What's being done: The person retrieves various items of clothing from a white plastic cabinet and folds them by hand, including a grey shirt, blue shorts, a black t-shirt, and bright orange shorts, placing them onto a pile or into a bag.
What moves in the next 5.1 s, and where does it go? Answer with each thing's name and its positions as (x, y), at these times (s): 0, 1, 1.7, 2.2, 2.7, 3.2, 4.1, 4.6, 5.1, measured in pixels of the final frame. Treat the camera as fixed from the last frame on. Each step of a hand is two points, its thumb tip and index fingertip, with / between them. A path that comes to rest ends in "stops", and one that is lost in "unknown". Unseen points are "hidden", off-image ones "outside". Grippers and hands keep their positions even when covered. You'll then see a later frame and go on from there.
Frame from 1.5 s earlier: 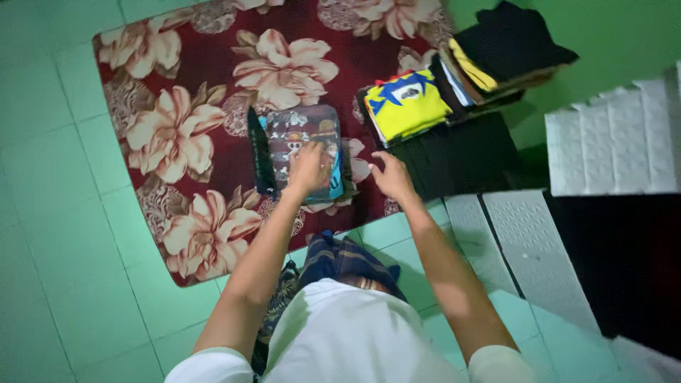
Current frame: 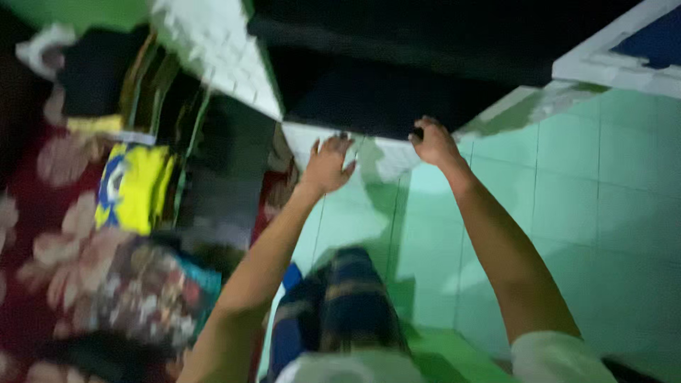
orange shorts with black stripe: hidden (402, 40) (275, 196) (172, 341) outside outside outside outside outside
left hand: (353, 162)/(351, 139) (366, 124)/(366, 95) (296, 216)/(272, 200) outside/(125, 381) outside outside outside outside outside
right hand: (410, 136)/(417, 121) (432, 58)/(437, 57) (304, 183)/(304, 167) (170, 281)/(155, 290) outside outside outside outside (162, 345)/(162, 340)

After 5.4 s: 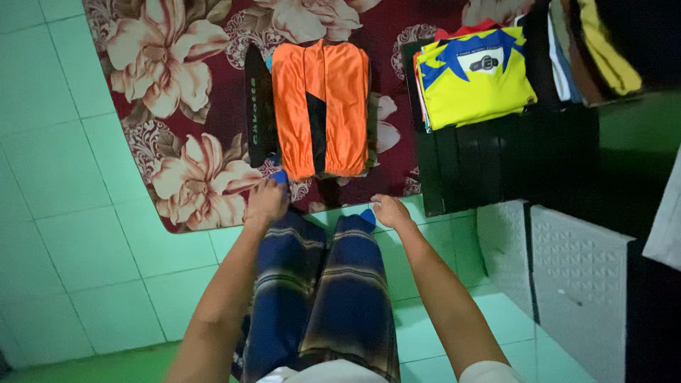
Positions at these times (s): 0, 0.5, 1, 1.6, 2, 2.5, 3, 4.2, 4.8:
orange shorts with black stripe: (321, 109) (321, 109) (321, 109) (321, 109) (321, 109) (310, 144) (310, 149) (315, 180) (306, 195)
black Gökotta bag filled with clothes: (263, 111) (263, 111) (270, 137) (274, 136) (276, 127) (253, 133) (251, 166) (262, 231) (262, 231)
left hand: (287, 199)/(282, 189) (286, 140)/(266, 124) (258, 158)/(244, 146) (262, 147)/(240, 132) (270, 115)/(254, 90) (248, 96)/(247, 87) (263, 123)/(263, 96) (311, 163)/(315, 156) (298, 146)/(297, 143)
right hand: (374, 205)/(372, 198) (397, 207)/(401, 203) (407, 232)/(408, 234) (409, 230)/(410, 231) (409, 214)/(408, 216) (362, 130)/(371, 130) (363, 134)/(367, 126) (370, 165)/(368, 153) (382, 162)/(384, 153)

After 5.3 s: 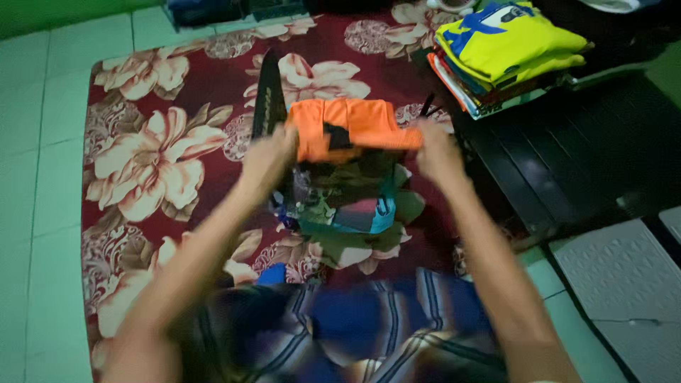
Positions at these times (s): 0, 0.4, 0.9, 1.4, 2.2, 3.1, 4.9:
orange shorts with black stripe: (346, 130) (390, 38) (378, 116) (384, 139) (380, 112) (361, 86) outside
left hand: (286, 143)/(285, 136) (252, 22)/outside outside (270, 49)/(292, 35) (247, 34)/(279, 12) outside outside
right hand: (424, 143)/(414, 126) (537, 42)/(507, 7) (481, 45)/(473, 19) (456, 56)/(458, 75) (492, 12)/(471, 34) (517, 16)/(501, 18) outside

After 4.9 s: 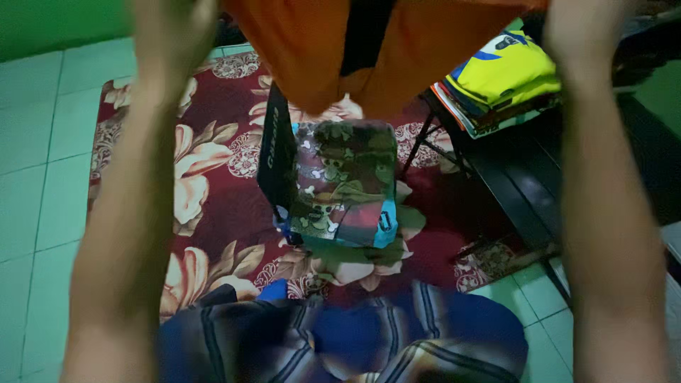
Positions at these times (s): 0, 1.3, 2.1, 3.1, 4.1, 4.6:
orange shorts with black stripe: (367, 45) (357, 184) (354, 167) (343, 156) (360, 155) (369, 158)
left hand: (207, 9)/outside (308, 200)/(300, 198) (305, 122)/(302, 117) (371, 143)/(391, 130) (341, 117)/(348, 111) (328, 121)/(320, 114)
right hand: (552, 9)/(551, 2) (432, 207)/(429, 207) (400, 130)/(401, 133) (379, 157)/(380, 141) (385, 160)/(392, 160) (417, 131)/(415, 123)

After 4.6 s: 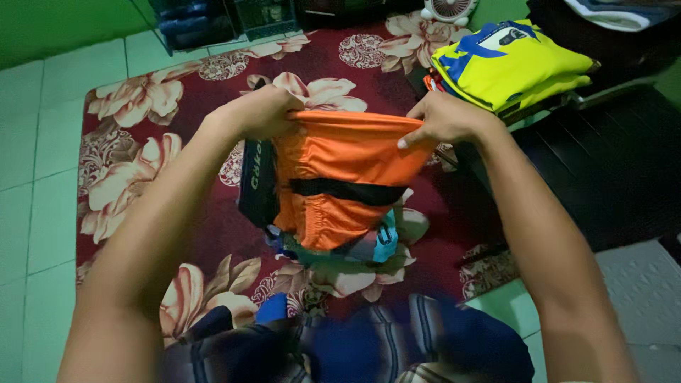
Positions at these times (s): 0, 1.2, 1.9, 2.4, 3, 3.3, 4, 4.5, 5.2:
orange shorts with black stripe: (346, 176) (351, 207) (358, 195) (353, 191) (350, 191) (351, 188) (386, 153) (383, 163) (391, 145)
left hand: (298, 130)/(289, 120) (297, 235)/(300, 225) (322, 165)/(310, 157) (332, 185)/(305, 173) (322, 193)/(303, 174) (328, 190)/(311, 176) (357, 136)/(357, 99) (357, 148)/(355, 134) (314, 101)/(372, 102)
right hand: (403, 148)/(403, 135) (397, 255)/(401, 249) (403, 180)/(397, 182) (352, 164)/(358, 148) (318, 186)/(323, 168) (325, 177)/(327, 158) (389, 133)/(391, 104) (407, 142)/(411, 126) (430, 82)/(429, 64)

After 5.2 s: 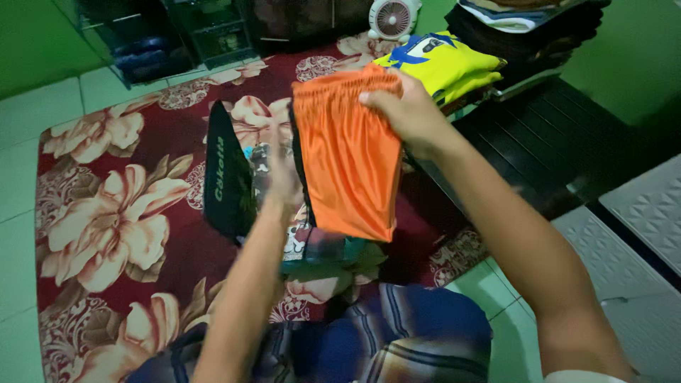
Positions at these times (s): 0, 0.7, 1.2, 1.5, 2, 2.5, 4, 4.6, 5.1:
orange shorts with black stripe: (346, 154) (376, 142) (365, 140) (364, 142) (363, 145) (360, 146) (364, 151) stops
left hand: (273, 127)/(325, 122) (335, 182)/(341, 163) (301, 164)/(328, 150) stops
right hand: (367, 97)/(365, 83) (426, 84)/(415, 77) (430, 86)/(415, 77) (431, 87)/(416, 77) (430, 91)/(415, 80) (429, 92)/(414, 83) (437, 100)/(420, 93) stops

